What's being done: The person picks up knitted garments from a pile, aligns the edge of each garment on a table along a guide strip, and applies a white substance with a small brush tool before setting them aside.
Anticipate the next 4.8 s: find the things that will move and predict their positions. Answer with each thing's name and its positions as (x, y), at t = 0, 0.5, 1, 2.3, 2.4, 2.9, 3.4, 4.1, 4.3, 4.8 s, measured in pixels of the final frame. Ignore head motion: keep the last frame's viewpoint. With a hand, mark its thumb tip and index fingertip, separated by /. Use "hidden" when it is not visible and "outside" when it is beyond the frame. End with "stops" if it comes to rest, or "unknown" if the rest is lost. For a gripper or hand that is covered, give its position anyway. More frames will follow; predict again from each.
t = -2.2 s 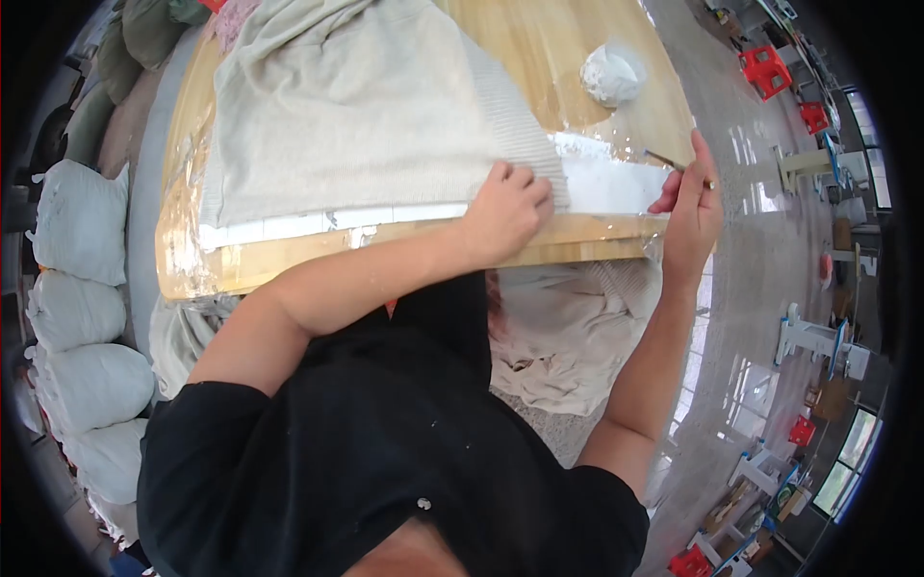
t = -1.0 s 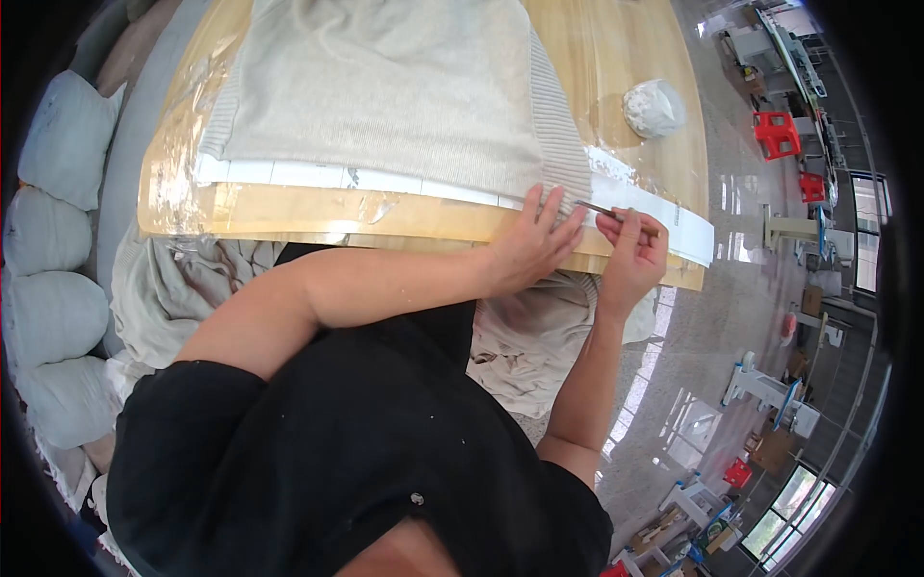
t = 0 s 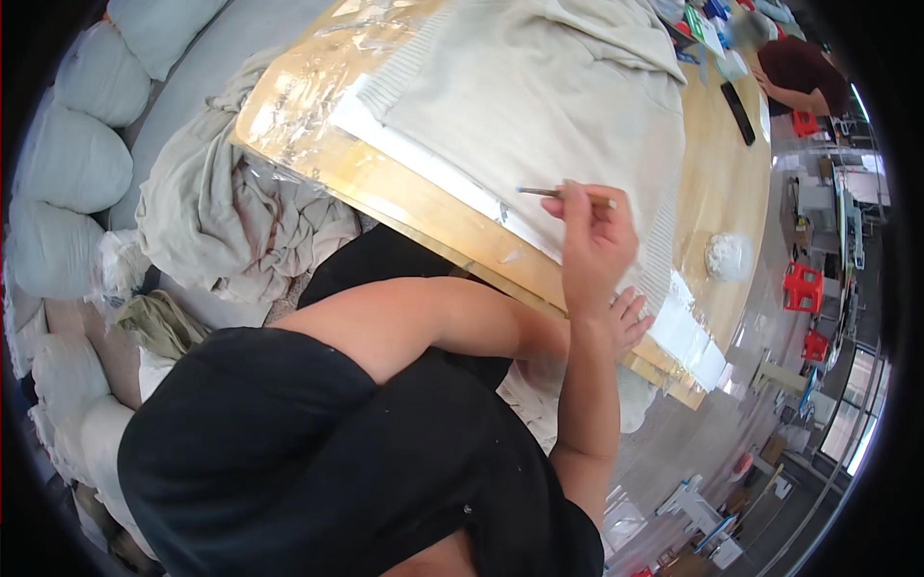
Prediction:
small thin brush: (554, 193) (454, 125) (766, 272) (745, 239) stops
cream knitted sweater: hidden hidden hidden (580, 378) (577, 377) (615, 411) (680, 508) (365, 422) (323, 432) (303, 399)
left hand: (622, 344)/(640, 326) (622, 347)/(648, 328) (561, 72)/(609, 9) (182, 134)/(187, 136) (208, 193)/(210, 192) (441, 361)/(453, 342) (681, 514)/(722, 490) (296, 387)/(310, 282) (285, 355)/(291, 329) (269, 330)/(279, 309)
right hand: (571, 191)/(573, 196) (461, 109)/(465, 117) (779, 276)/(770, 278) (611, 378)/(624, 374) (618, 384)/(628, 377) (695, 433)/(701, 423) outside/(765, 568) (334, 366)/(317, 351) (291, 370)/(276, 365) (327, 357)/(304, 347)

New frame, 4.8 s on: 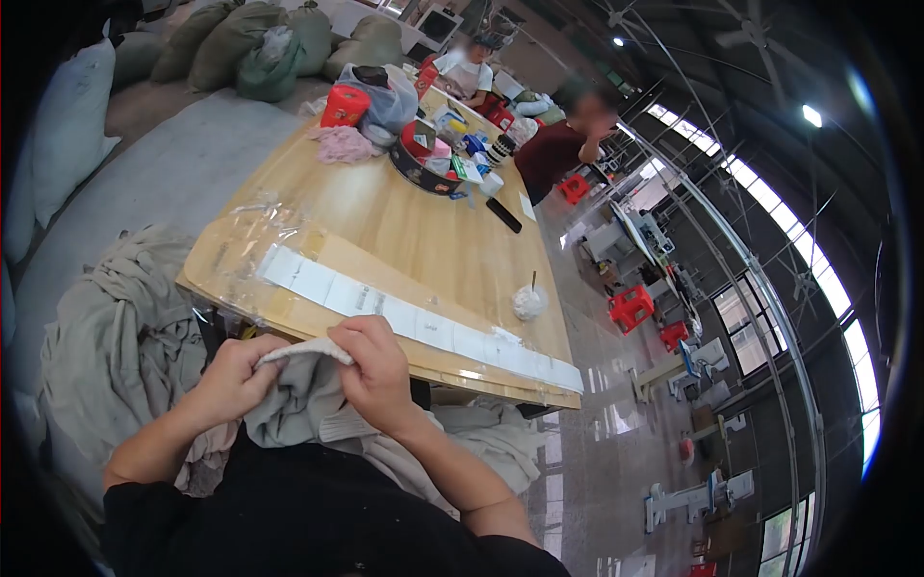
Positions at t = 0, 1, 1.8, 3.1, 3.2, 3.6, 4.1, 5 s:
small thin brush: (533, 281) (533, 281) (533, 281) (533, 281) (533, 281) (533, 281) (550, 292) (506, 343)
cream knitted sweater: (318, 408) (297, 414) (341, 383) (356, 394) (325, 375) stops
left hand: (281, 369)/(291, 349) (315, 346)/(319, 331) (265, 273)/(266, 276) (409, 299)/(419, 286) (463, 341)/(474, 330) (486, 369)/(491, 356) (496, 384)/(493, 355) (491, 386)/(494, 357)
right hand: (340, 352)/(333, 337) (342, 356)/(332, 334) (538, 361)/(539, 358) (495, 352)/(500, 350) (495, 352)/(498, 351) (515, 334)/(520, 334) (546, 288)/(548, 292) (518, 340)/(517, 341)

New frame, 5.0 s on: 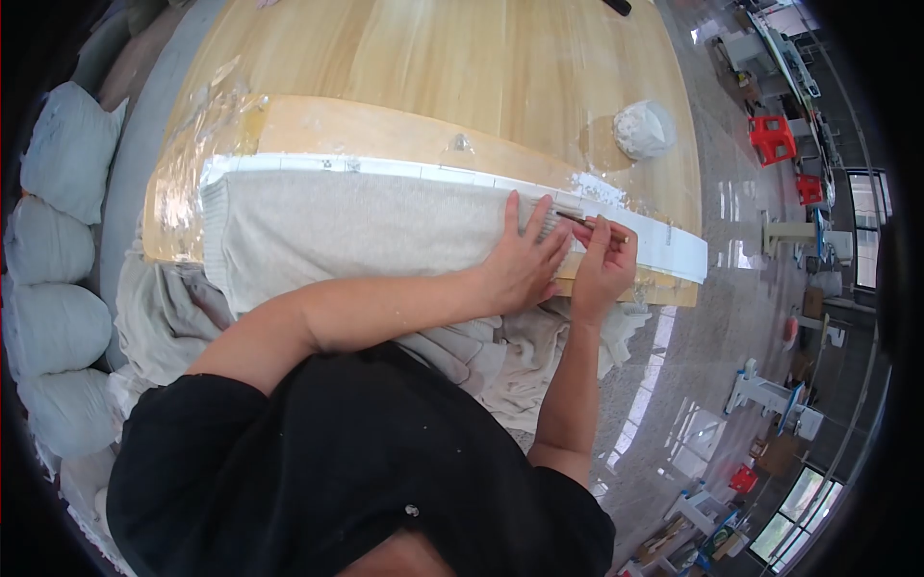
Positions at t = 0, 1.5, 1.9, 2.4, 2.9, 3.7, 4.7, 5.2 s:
small thin brush: (585, 222) (225, 154) (479, 177) (500, 157) (540, 122) (531, 161) (782, 391) (738, 296)
cream knitted sweater: (368, 234) (368, 234) (388, 219) (422, 145) (429, 161) (406, 140) (487, 203) (498, 180)
left hand: (555, 287)/(567, 237) (539, 274)/(551, 232) (334, 349)/(352, 339) (296, 311)/(301, 284) (316, 257)/(357, 275) (375, 278)/(389, 233) (409, 197)/(409, 158) (454, 90)/(453, 89)
right hand: (605, 224)/(604, 222) (235, 144)/(235, 141) (426, 230)/(426, 213) outside (423, 226)/(440, 198) (401, 226)/(432, 203) (709, 323)/(735, 325) (733, 244)/(761, 241)

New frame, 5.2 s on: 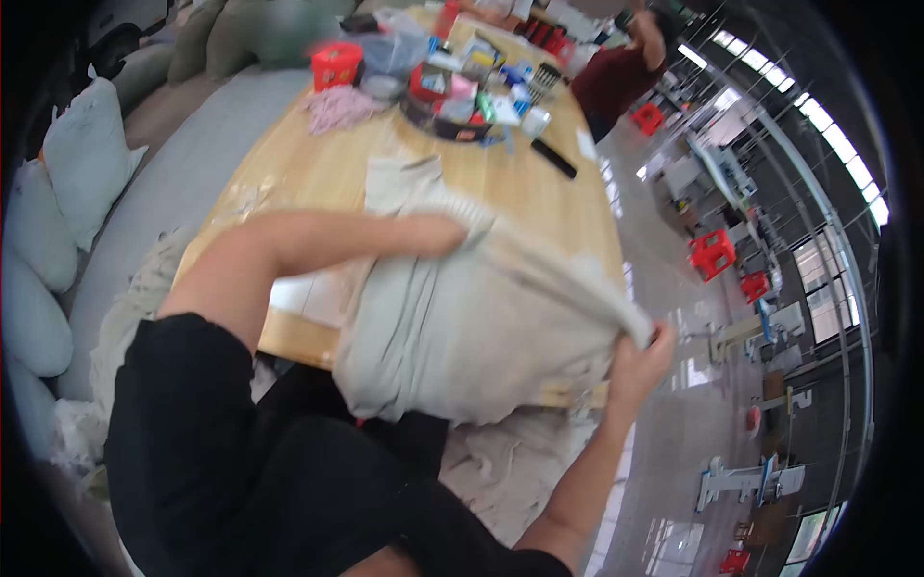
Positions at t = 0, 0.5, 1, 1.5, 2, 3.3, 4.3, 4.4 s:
small thin brush: (642, 362) (598, 326) (562, 298) (571, 307) (542, 335) (599, 277) (534, 349) (532, 347)
cream knitted sweater: (469, 317) (427, 262) (394, 218) (380, 222) (398, 255) (395, 263) stops

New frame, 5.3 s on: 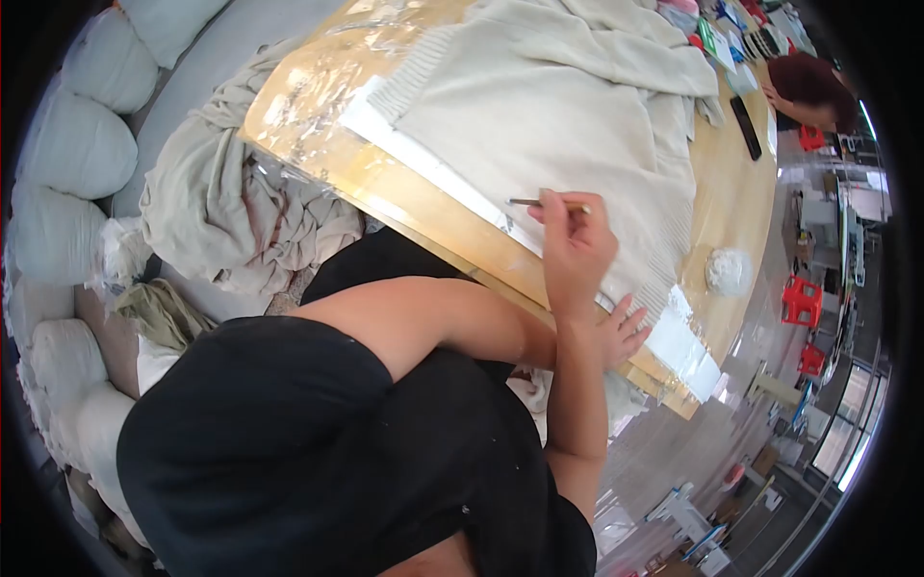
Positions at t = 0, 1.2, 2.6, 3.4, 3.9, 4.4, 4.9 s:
small thin brush: (540, 203) (754, 275) hidden (743, 268) stops
cream knitted sweater: (563, 130) (560, 148) hidden hidden hidden hidden hidden
cream knitted sweater: hidden hidden (649, 494) (579, 572) (571, 523) (542, 525) (536, 408)
left hand: (621, 351)/(642, 332) (557, 42)/(551, 13) (599, 413)/(592, 386) (559, 488)/(546, 499) (616, 420)/(634, 423) (582, 558)/(600, 490) (396, 388)/(456, 307)
right hand: (555, 197)/(559, 200) (749, 268)/(757, 276) (665, 567)/(690, 545) (589, 571)/(610, 564) (559, 565)/(576, 562) (573, 520)/(586, 490) (430, 366)/(439, 338)

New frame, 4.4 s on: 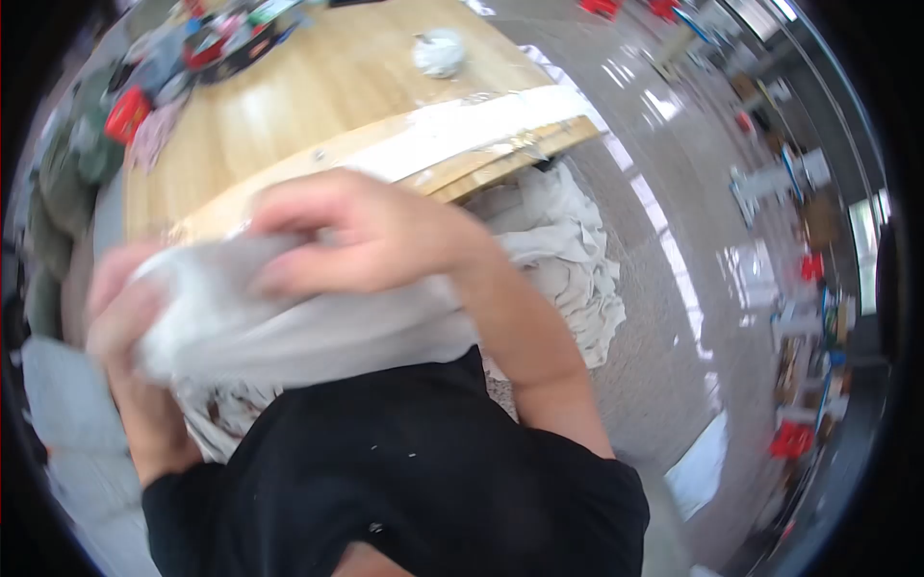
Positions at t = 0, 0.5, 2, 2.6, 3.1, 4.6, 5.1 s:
small thin brush: (423, 38) (423, 38) (423, 38) (423, 38) (423, 38) (455, 79) (412, 128)
cream knitted sweater: (303, 325) (370, 295) (351, 268) (353, 272) (366, 276) (331, 288) (331, 288)
left hand: (143, 284)/(172, 257) (226, 369)/(194, 302) (170, 287)/(174, 289) (166, 288)/(167, 292) (207, 238)/(201, 224) unknown
right hand: (279, 287)/(261, 264) (231, 341)/(223, 325) (424, 126)/(431, 130) (416, 133)/(424, 136) (431, 146)/(436, 132) (476, 60)/(473, 66) (422, 115)/(425, 114)

